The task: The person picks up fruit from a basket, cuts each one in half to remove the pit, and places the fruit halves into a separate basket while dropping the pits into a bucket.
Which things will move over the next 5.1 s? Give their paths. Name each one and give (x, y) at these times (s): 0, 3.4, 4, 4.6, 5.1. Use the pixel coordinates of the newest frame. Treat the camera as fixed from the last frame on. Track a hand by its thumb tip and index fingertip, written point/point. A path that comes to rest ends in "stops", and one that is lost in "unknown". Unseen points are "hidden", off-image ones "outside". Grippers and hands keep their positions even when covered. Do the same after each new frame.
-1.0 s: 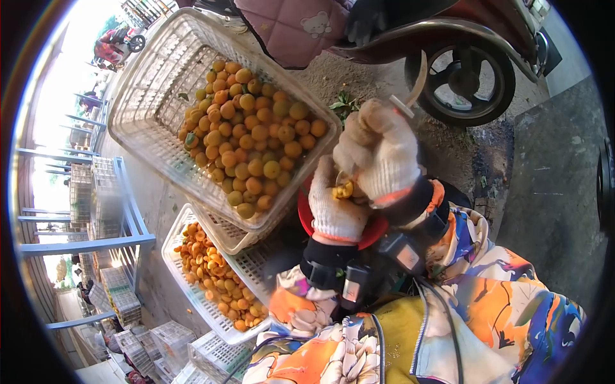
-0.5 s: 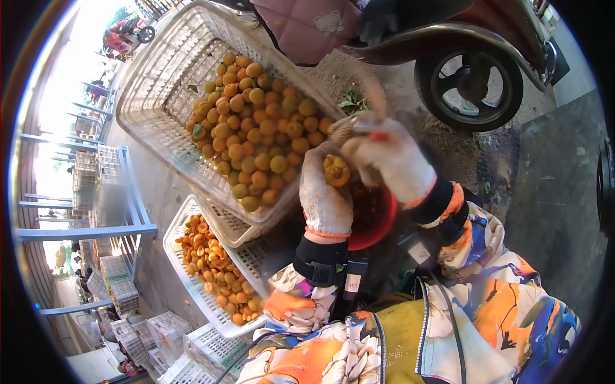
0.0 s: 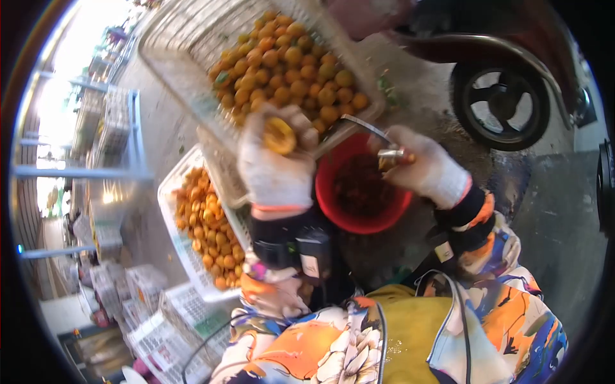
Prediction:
curved knife with red handle: (389, 150) (380, 141) (389, 136) (402, 129) (410, 121)
left hand: (253, 111)/(270, 111) (293, 234)/(291, 233) (212, 245)/(196, 235) (265, 151)/(254, 133) (206, 129)/(201, 115)
right hand: (392, 168)/(382, 148) (379, 157)/(376, 146) (390, 158)/(383, 142) (402, 151)/(396, 139) (409, 140)/(401, 126)

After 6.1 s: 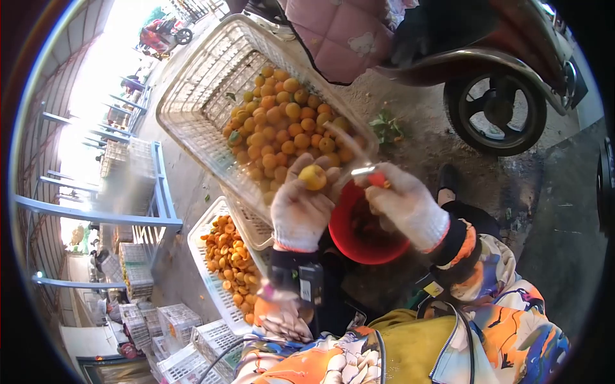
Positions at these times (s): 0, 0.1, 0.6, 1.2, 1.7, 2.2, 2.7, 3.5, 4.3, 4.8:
curved knife with red handle: (368, 170) (363, 180) (357, 182) (357, 188) (367, 197) (365, 195) (364, 195) (363, 200) (361, 189) (368, 192)
yellow-orange apricot: (312, 178) (325, 182) (335, 185) (338, 184) (321, 175) (332, 170) (330, 174) (333, 183) (345, 181) (332, 175)
left hand: (304, 182)/(310, 157) (313, 186)/(318, 160) (326, 192)/(334, 162) (326, 187)/(329, 163) (304, 175)/(315, 156) (317, 172)/(341, 157) (322, 172)/(338, 158) (330, 179)/(335, 161) (349, 183)/(348, 161) (324, 172)/(331, 157)
right hand: (368, 190)/(365, 185) (363, 196)/(364, 193) (353, 200)/(353, 193) (361, 206)/(355, 218) (367, 209)/(365, 210) (362, 209)/(363, 209) (363, 208)/(371, 204) (360, 214)/(362, 219) (359, 201)/(358, 206) (368, 204)/(368, 211)

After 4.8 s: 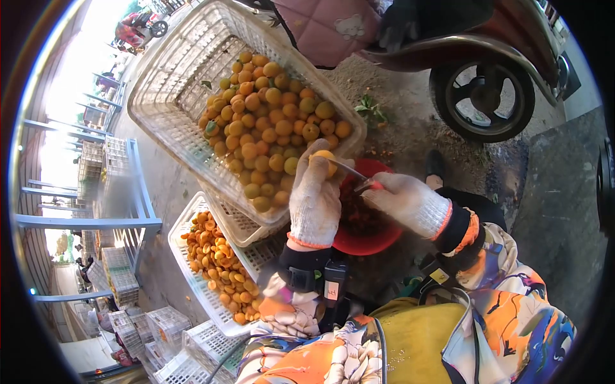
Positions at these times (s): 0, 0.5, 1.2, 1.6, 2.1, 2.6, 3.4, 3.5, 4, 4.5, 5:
curved knife with red handle: (364, 180) (356, 177) (352, 176) (349, 178) (364, 186) (376, 178) (402, 160) (435, 131) (425, 169) (426, 135) (414, 126)
yellow-orange apricot: (324, 163) (343, 167) (339, 164) (337, 169) (349, 179) (365, 158) (313, 188) (328, 186) (358, 192) (359, 202) (344, 182)
left hand: (316, 160)/(321, 144) (329, 158)/(339, 143) (328, 160)/(344, 152) (331, 165)/(340, 155) (354, 192)/(342, 160) (214, 222)/(204, 195) (306, 179)/(315, 156) (312, 173)/(329, 156) (345, 169)/(362, 163) (370, 190)/(360, 162) (326, 162)/(345, 156)
right hand: (365, 194)/(364, 201) (359, 192)/(363, 190) (353, 190)/(359, 182) (352, 193)/(364, 185) (351, 200)/(348, 176) (359, 191)/(354, 154) (377, 178)/(370, 162) (408, 144)/(401, 122) (368, 172)/(374, 148) (375, 143)/(365, 136) (365, 151)/(358, 146)

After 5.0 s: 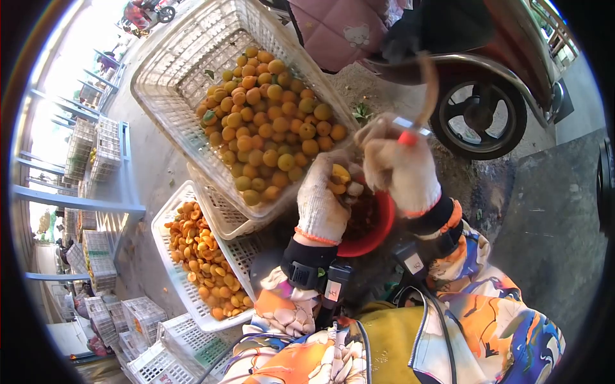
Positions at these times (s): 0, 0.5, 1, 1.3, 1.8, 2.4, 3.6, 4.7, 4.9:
curved knife with red handle: (412, 129) (344, 201) (397, 123) (402, 111) (390, 112) (350, 161) (363, 163) (353, 183) (352, 179)
yellow-orange apricot: (338, 179) (313, 174) hidden hidden hidden hidden hidden hidden hidden
orange apricot: hidden hidden hidden hidden hidden (323, 162) (319, 155) (339, 174) (337, 168)
left hand: (324, 158)/(341, 154) (297, 157)/(309, 152) (181, 204)/(173, 196) (236, 158)/(233, 144) (253, 140)/(248, 123) (306, 158)/(321, 136) (314, 165)/(317, 133) (340, 193)/(350, 153) (339, 191)/(340, 152)
right hand: (365, 146)/(359, 142) (344, 215)/(341, 206) (401, 141)/(388, 136) (404, 133)/(388, 124) (391, 132)/(378, 121) (350, 180)/(345, 172) (360, 180)/(358, 189) (346, 202)/(346, 201) (346, 192)/(344, 196)

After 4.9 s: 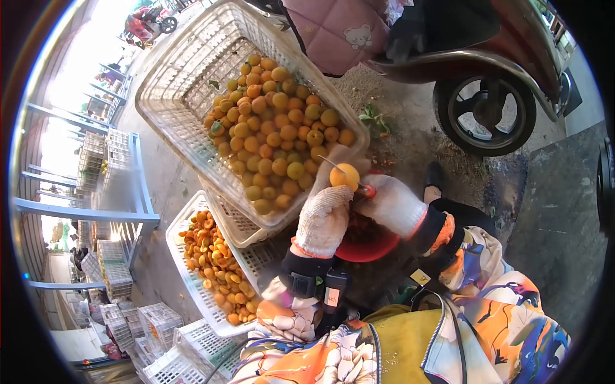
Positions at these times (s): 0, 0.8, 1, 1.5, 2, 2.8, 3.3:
orange apricot: (344, 178) (338, 182) (341, 181) (342, 183) (341, 190) (345, 185) (346, 185)
right hand: (355, 201)/(354, 205) (354, 201)/(352, 199) (354, 199)/(351, 197) (354, 197)/(352, 200) (355, 201)/(351, 202) (352, 193)/(352, 182) (349, 203)/(339, 181)

